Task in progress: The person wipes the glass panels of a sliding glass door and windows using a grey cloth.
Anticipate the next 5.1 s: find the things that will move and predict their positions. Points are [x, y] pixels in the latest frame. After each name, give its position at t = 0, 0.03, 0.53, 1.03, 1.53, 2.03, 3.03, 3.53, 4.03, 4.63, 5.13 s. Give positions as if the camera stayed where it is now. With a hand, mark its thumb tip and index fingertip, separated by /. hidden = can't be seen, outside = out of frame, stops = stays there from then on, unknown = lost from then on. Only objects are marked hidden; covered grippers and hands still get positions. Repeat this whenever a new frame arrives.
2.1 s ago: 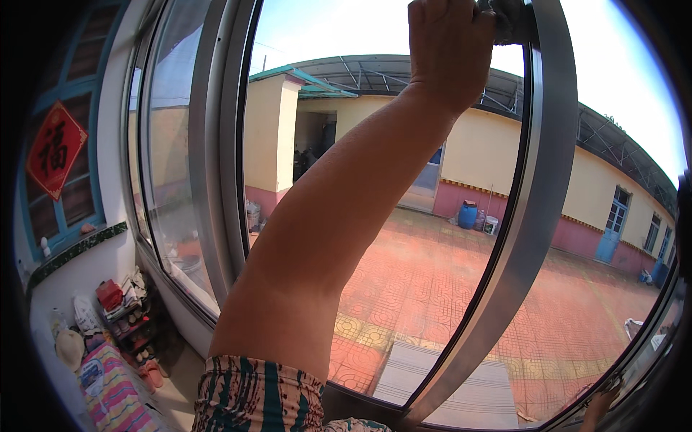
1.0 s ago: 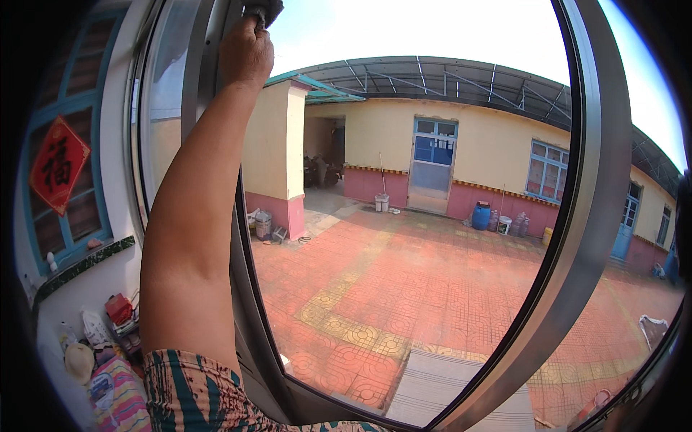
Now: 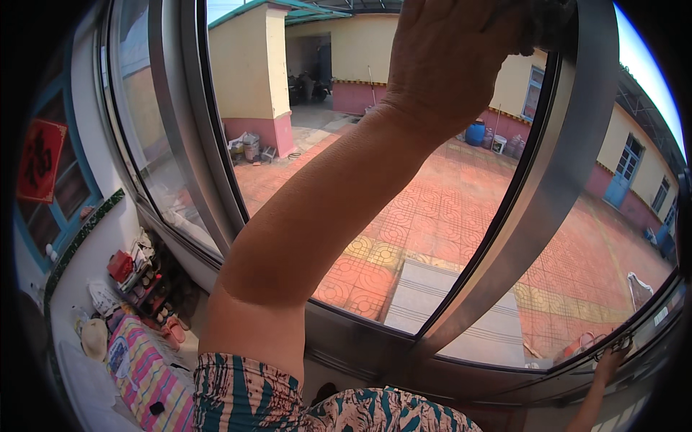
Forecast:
grey cloth: [541, 24] [517, 16] [314, 11] [231, 72] [468, 237] [252, 218] [335, 159] [266, 278] [261, 269] [337, 209] [361, 280]
left hand: [506, 30]/outside [485, 24]/outside [335, 57]/[334, 31] [248, 110]/[243, 90] [450, 258]/[456, 241] [285, 233]/[277, 221] [337, 196]/[334, 168] [282, 275]/[277, 270] [288, 273]/[278, 265] [359, 239]/[343, 209] [391, 299]/[376, 273]

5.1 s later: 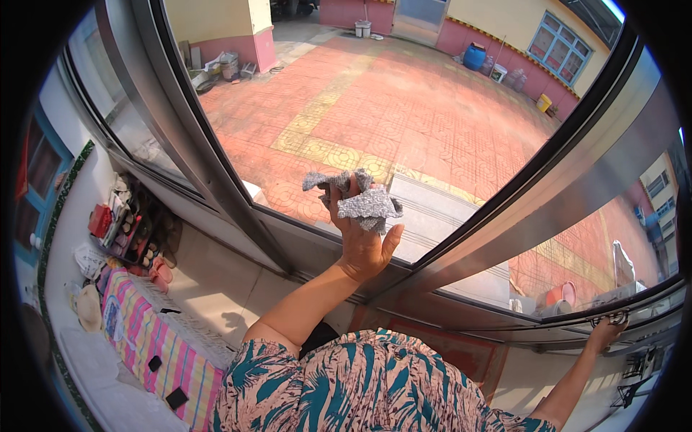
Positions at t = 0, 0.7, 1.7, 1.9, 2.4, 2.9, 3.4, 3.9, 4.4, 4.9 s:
grey cloth: [359, 199] [422, 277] [551, 424] [543, 421] [485, 359] [269, 158] [409, 197] [267, 35] [294, 52] [425, 205]
left hand: [394, 224]/[377, 191] [408, 276]/[418, 261] outside outside [426, 293]/[456, 277] [253, 171]/[251, 150] [415, 225]/[424, 211] [325, 82]/[311, 45] [328, 103]/[326, 69] [421, 220]/[443, 211]

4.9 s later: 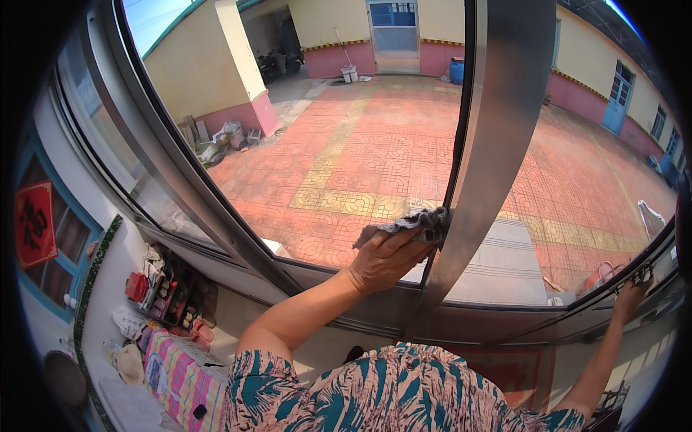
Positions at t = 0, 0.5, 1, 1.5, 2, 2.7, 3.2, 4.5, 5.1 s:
grey cloth: [409, 226] outside [401, 250] [246, 163] [270, 250] [416, 282] [289, 249] [409, 281] [402, 292]
left hand: [410, 239]/[425, 227] outside [402, 266]/[417, 256] [283, 183]/[258, 161] [285, 251]/[268, 246] [409, 265]/[418, 265] [290, 241]/[290, 233] [413, 299]/[409, 268] [414, 301]/[409, 273]
right hand: [636, 277]/[651, 273] [637, 278]/[653, 275] [637, 277]/[652, 273] [642, 275]/[656, 271] [644, 275]/[656, 270] [643, 272]/[658, 268] [644, 274]/[658, 269] [634, 283]/[661, 274] [618, 295]/[655, 281]

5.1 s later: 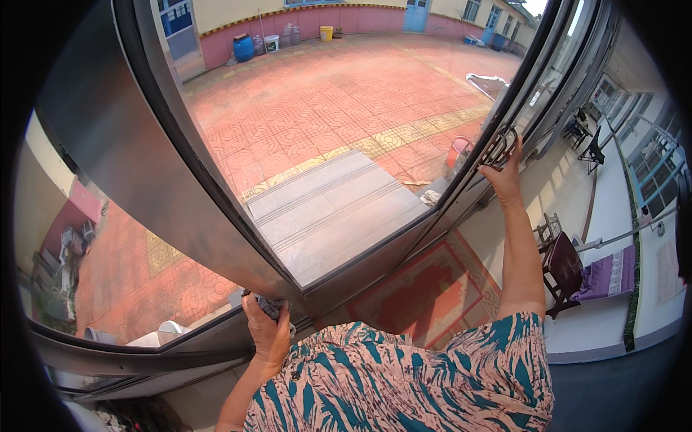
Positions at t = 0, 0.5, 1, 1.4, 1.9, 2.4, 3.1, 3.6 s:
grey cloth: [267, 308] [262, 300] [262, 305] [304, 242] [351, 214] outside [372, 210] [286, 210]
left hand: [284, 305]/[258, 288] [282, 307]/[254, 290] [266, 319]/[262, 301] [252, 335]/[254, 329] [259, 371]/[259, 365] [265, 422]/[264, 420] [264, 418]/[262, 416] [275, 406]/[274, 405]
right hand: [482, 166]/[517, 134] [484, 168]/[514, 147] [286, 343]/[270, 286] [330, 257]/[327, 235] [326, 249]/[331, 223] [382, 13]/outside [362, 228]/[371, 203] [280, 241]/[267, 234]

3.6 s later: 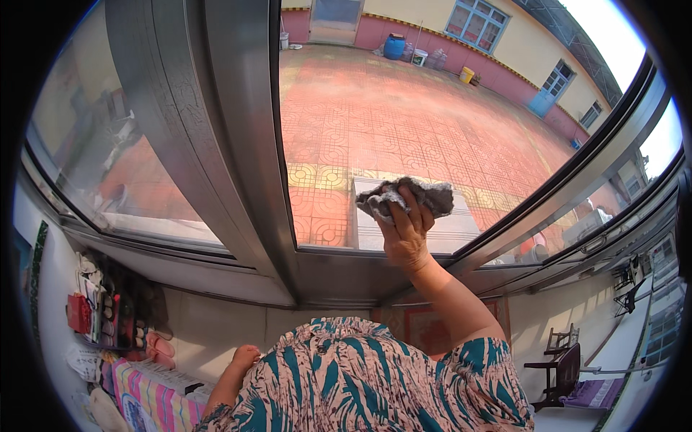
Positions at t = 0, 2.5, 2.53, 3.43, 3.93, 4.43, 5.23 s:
grey cloth: [404, 199] [497, 200] [481, 211] [436, 257] [377, 253] [375, 247] [518, 118]
left hand: [258, 353]/[258, 352] [276, 347]/[277, 349] [276, 346]/[277, 348] [251, 335]/[251, 335] [235, 317]/[234, 315] [199, 318]/[198, 314] [205, 312]/[205, 307]
right hand: [384, 221]/[378, 208] [472, 216]/[485, 197] [458, 225]/[471, 208] [413, 266]/[432, 251] [363, 267]/[375, 245] [369, 257]/[376, 243] [500, 138]/[535, 107]

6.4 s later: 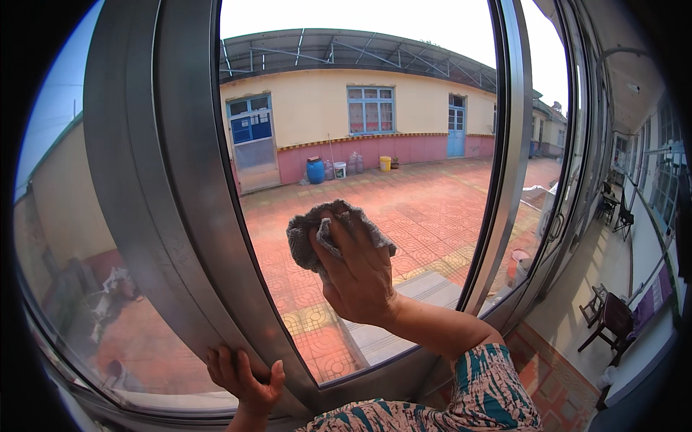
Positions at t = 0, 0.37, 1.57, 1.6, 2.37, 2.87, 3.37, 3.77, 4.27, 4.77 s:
grey cloth: [335, 234] [426, 63] [494, 89] [494, 110] [408, 269] [319, 390] [218, 426] [188, 424] [153, 393] [141, 397]
left hand: [274, 367]/[238, 351] [263, 369]/[233, 354] [263, 371]/[233, 360] [264, 371]/[235, 359] [225, 405]/[218, 388] [185, 427]/[188, 421] outside/[213, 412] [186, 429]/[189, 417] [156, 396]/[147, 384] [137, 399]/[128, 388]
right hand: [336, 270]/[319, 234] [414, 93]/[422, 52] [480, 109]/[491, 92] [479, 129]/[492, 111] [390, 281]/[412, 264] [314, 393]/[320, 379] [221, 428]/[222, 414] [213, 431]/[208, 408] [212, 375]/[206, 350] [195, 373]/[194, 353]

